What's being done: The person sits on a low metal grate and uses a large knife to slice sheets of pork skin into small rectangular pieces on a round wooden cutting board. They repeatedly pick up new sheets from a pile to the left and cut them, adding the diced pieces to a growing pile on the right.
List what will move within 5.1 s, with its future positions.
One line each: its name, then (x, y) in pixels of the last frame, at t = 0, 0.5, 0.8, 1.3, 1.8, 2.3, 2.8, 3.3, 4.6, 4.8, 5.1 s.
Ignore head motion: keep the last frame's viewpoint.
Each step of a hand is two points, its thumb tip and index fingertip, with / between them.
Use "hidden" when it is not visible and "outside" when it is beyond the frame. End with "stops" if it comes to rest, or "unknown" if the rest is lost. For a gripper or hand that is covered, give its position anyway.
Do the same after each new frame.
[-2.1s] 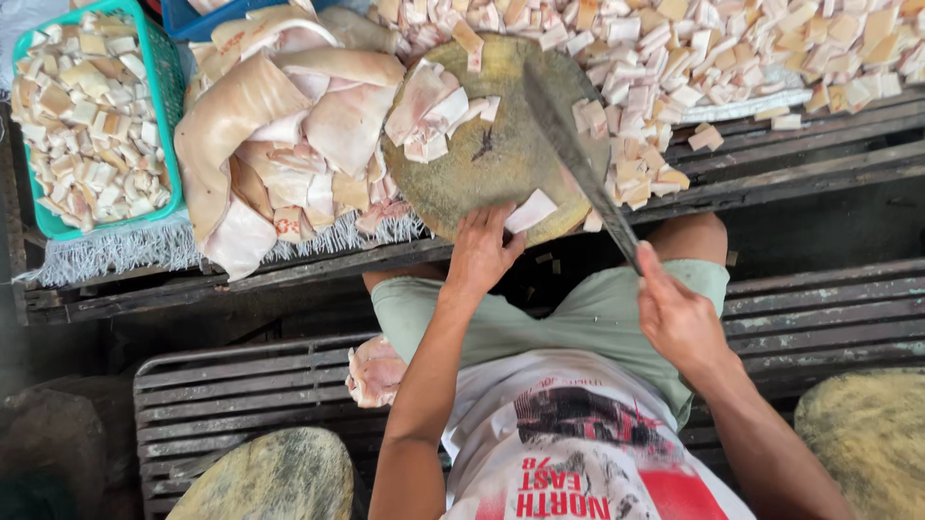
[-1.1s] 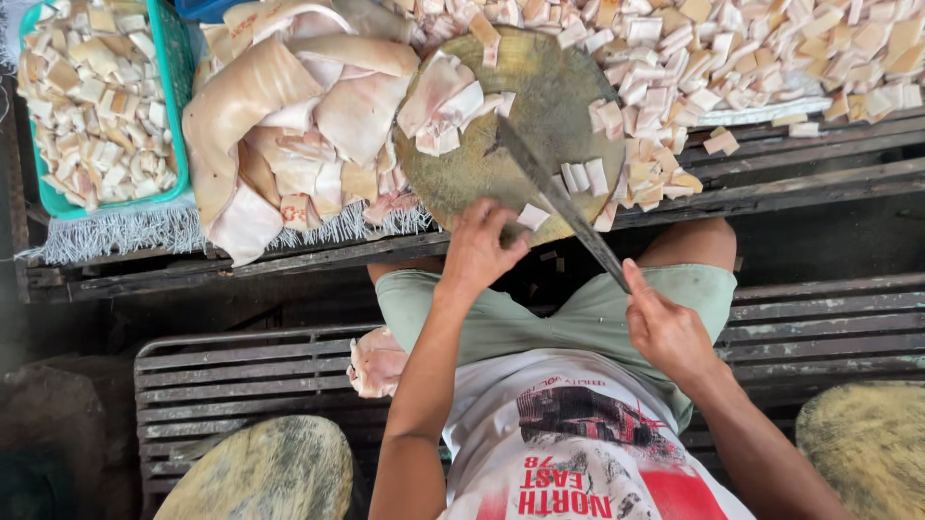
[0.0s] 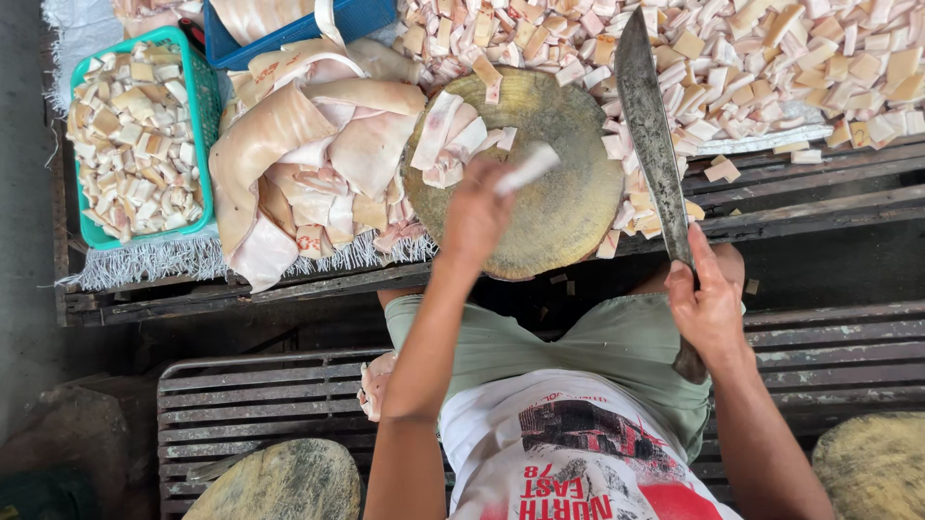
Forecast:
large knife: (658, 162) (655, 170) (587, 225) (576, 224) (570, 222) (562, 231) (553, 228) (560, 263) (615, 202) (674, 163) (597, 221)
long white pork skin strip: (526, 169) (561, 244) (562, 250) (561, 246) (560, 238) (552, 241) (547, 238) hidden hidden hidden hidden
pork skin strip with pink patch: (462, 144) (462, 144) (462, 144) (462, 144) (462, 144) (462, 144) (462, 144) (462, 144) (570, 238) (570, 239) (560, 246)
left hand: (513, 194)/(511, 173) (542, 279)/(540, 245) (534, 283)/(538, 260) (528, 276)/(537, 260) (533, 265)/(543, 249) (534, 263)/(538, 252) (536, 271)/(538, 255) (448, 194)/(438, 188) (548, 260)/(543, 231) (538, 252)/(531, 234) (534, 247)/(530, 236)
right hand: (680, 267)/(696, 226) (687, 314)/(709, 278) (646, 329)/(641, 282) (637, 330)/(632, 284) (639, 326)/(633, 280) (632, 326)/(630, 283) (630, 334)/(620, 289) (651, 338)/(639, 292) (661, 309)/(668, 262) (700, 318)/(726, 279) (655, 324)/(651, 277)

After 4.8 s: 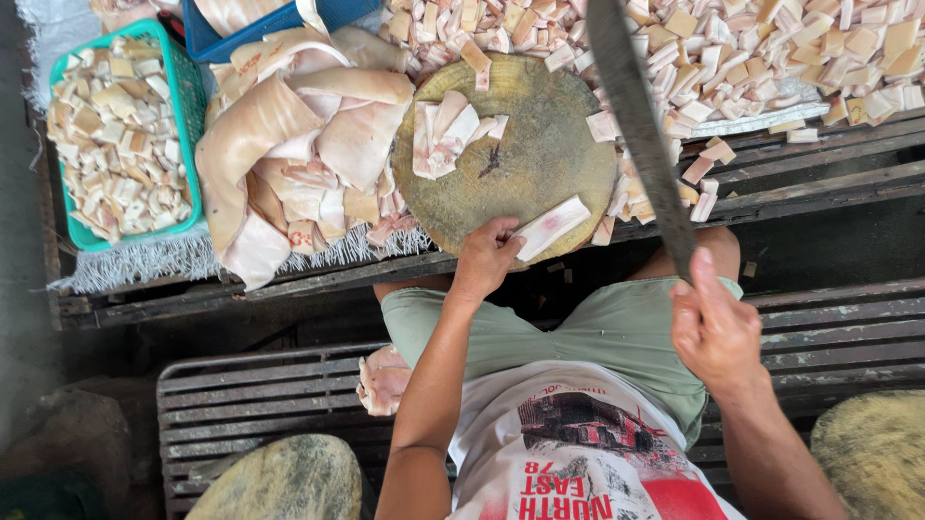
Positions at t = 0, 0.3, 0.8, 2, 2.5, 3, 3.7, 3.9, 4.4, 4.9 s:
large knife: (646, 144) (577, 209) (561, 210) (565, 186) (549, 216) (566, 205) (611, 123) (607, 138) (582, 192) (566, 211)
pork skin strip with pink patch: (551, 228) (542, 235) (535, 236) (524, 239) (528, 220) hidden hidden hidden hidden hidden
red-speckled pork skin strip: hidden hidden hidden hidden hidden (449, 146) (463, 138) (497, 174) (539, 221) (532, 227)
left hand: (521, 243)/(514, 225) (517, 239)/(513, 228) (515, 238)/(512, 228) (512, 237)/(509, 231) (505, 239)/(500, 234) (501, 232)/(504, 217) (458, 165)/(447, 152) (490, 180)/(483, 172) (510, 235)/(509, 219) (502, 240)/(515, 228)
right hand: (683, 298)/(703, 256) (641, 307)/(633, 261) (625, 312)/(617, 263) (637, 317)/(638, 271) (619, 311)/(618, 262) (623, 307)/(625, 261) (664, 227)/(663, 188) (658, 243)/(659, 203) (641, 294)/(642, 248) (632, 311)/(624, 267)

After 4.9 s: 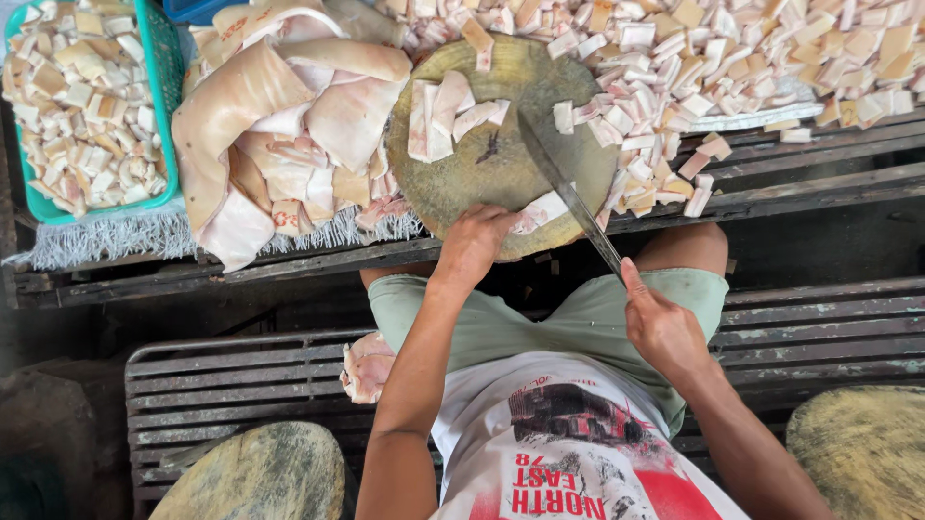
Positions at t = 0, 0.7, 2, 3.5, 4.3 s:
large knife: (572, 199) (603, 169) (539, 236) (661, 135) (574, 191)
pinkish pork skin strip: (449, 101) (449, 101) (449, 101) (544, 202) (535, 208)
left hand: (505, 226)/(520, 213) (507, 231)/(519, 217) (433, 175)/(427, 168) (509, 239)/(522, 216) (501, 235)/(518, 215)
right hand: (631, 305)/(628, 261) (659, 308)/(672, 266) (633, 311)/(622, 268) (679, 285)/(707, 253) (639, 301)/(632, 259)

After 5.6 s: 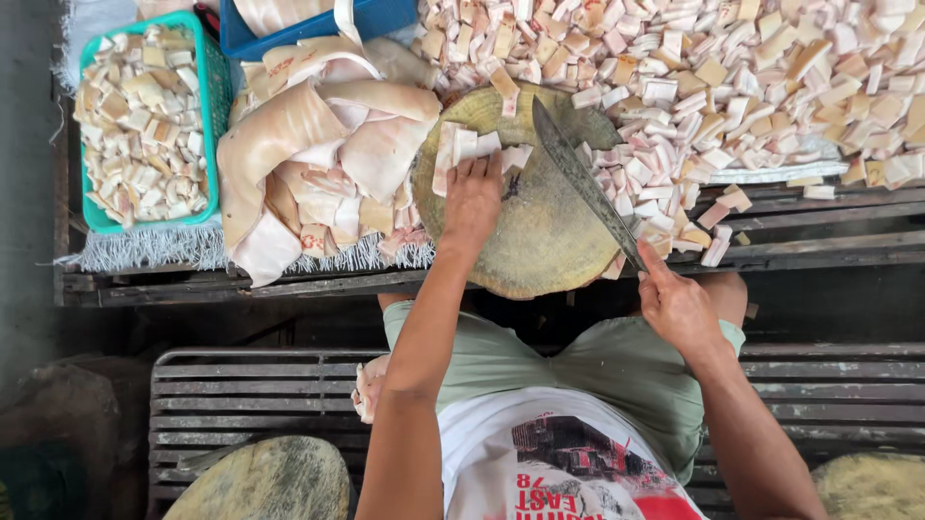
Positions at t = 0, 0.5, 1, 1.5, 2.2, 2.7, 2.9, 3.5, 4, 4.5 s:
large knife: (590, 191) (607, 202) (579, 233) (585, 237) (559, 271) (609, 181) (562, 266) (626, 168) (620, 178) (621, 196)
curved pork skin strip: (506, 159) (558, 249) (552, 261) (548, 265) hidden hidden hidden hidden hidden hidden
flat white pork skin strip: (464, 149) (464, 149) (464, 149) (464, 149) (464, 149) (464, 149) (466, 142) (562, 234) (550, 243) (545, 250)
left hand: (500, 175)/(497, 147) (539, 260)/(559, 237) (535, 283)/(535, 262) (533, 285)/(534, 271) (466, 247)/(462, 243) (469, 182)/(438, 149) (466, 178)/(448, 146) (533, 263)/(542, 242) (503, 274)/(520, 253) (501, 273)/(517, 256)
right hand: (645, 277)/(644, 235) (653, 310)/(661, 267) (640, 346)/(643, 309) (652, 359)/(650, 320) (640, 365)/(630, 321) (673, 285)/(670, 245) (655, 346)/(641, 302) (667, 265)/(669, 229) (663, 317)/(680, 276) (674, 334)/(684, 291)

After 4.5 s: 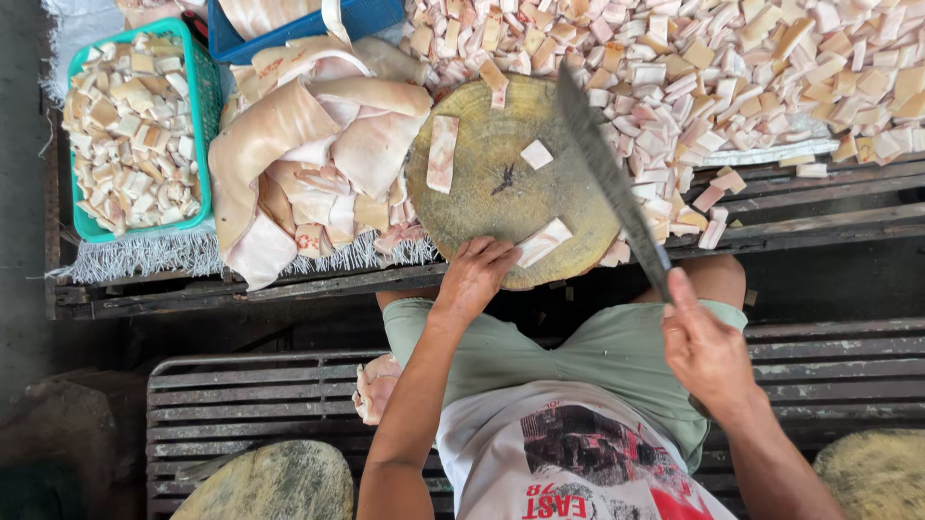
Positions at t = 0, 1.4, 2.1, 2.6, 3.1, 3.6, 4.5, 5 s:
large knife: (614, 185) (569, 248) (613, 205) (572, 228) (676, 179) (631, 186) (567, 232) (597, 197)
pink-edged pork skin strip: (442, 153) (442, 153) (557, 244) (548, 251) (555, 245) (546, 250) (530, 255) hidden
left hand: (499, 269)/(515, 251) (459, 177)/(419, 156) (537, 271)/(550, 246) (510, 284)/(522, 263) (510, 277)/(528, 257) (511, 281)/(525, 260) (510, 273)/(517, 264) (495, 253)/(487, 244)
right hand: (676, 320)/(683, 276) (653, 329)/(638, 287) (658, 308)/(665, 262) (642, 340)/(634, 289) (698, 332)/(730, 306) (686, 329)/(697, 288) (646, 333)/(636, 289) (670, 271)/(653, 243)

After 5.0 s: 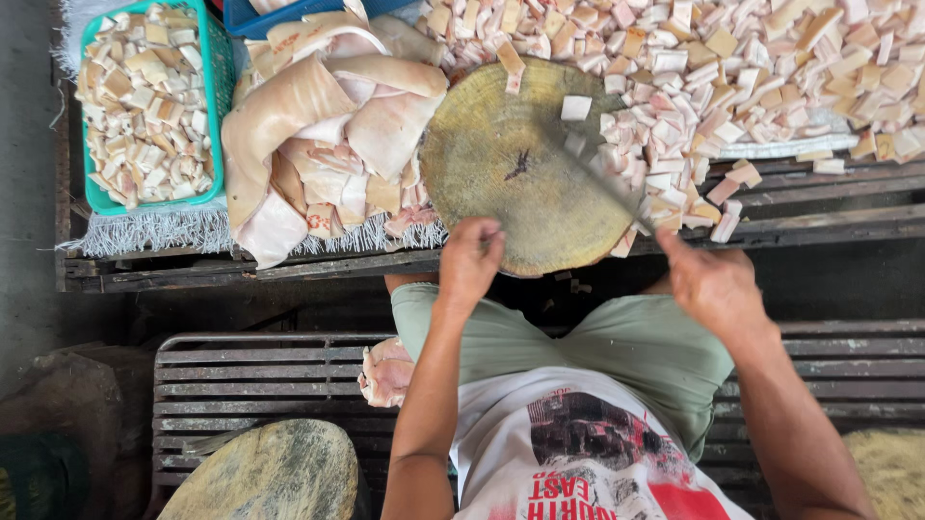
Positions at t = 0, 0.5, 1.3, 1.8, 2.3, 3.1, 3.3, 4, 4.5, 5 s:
large knife: (607, 185) (551, 105) (452, 80) (454, 77) (296, 37) (833, 21) (747, 69) (697, 128) (656, 148) (625, 166)
large sheet of pork skin: (273, 111) (273, 111) (255, 117) (262, 105) (232, 120) (533, 89) (587, 162) (582, 143) (584, 141) (583, 160)
left hand: (502, 236)/(495, 226) (444, 115)/(440, 84) (281, 139)/(226, 71) (252, 120)/(237, 100) (238, 112)/(195, 103) (416, 136)/(432, 90) (507, 205)/(516, 195) (599, 136)/(593, 120) (503, 179)/(431, 170) (476, 215)/(463, 203)
right hand: (675, 262)/(660, 233) (576, 193)/(579, 150) (492, 167)/(489, 124) (498, 169)/(496, 126) (349, 125)/(344, 77) (785, 156)/(842, 88) (746, 194)/(772, 135) (705, 244)/(718, 190) (688, 259)/(696, 215) (678, 268)/(680, 222)

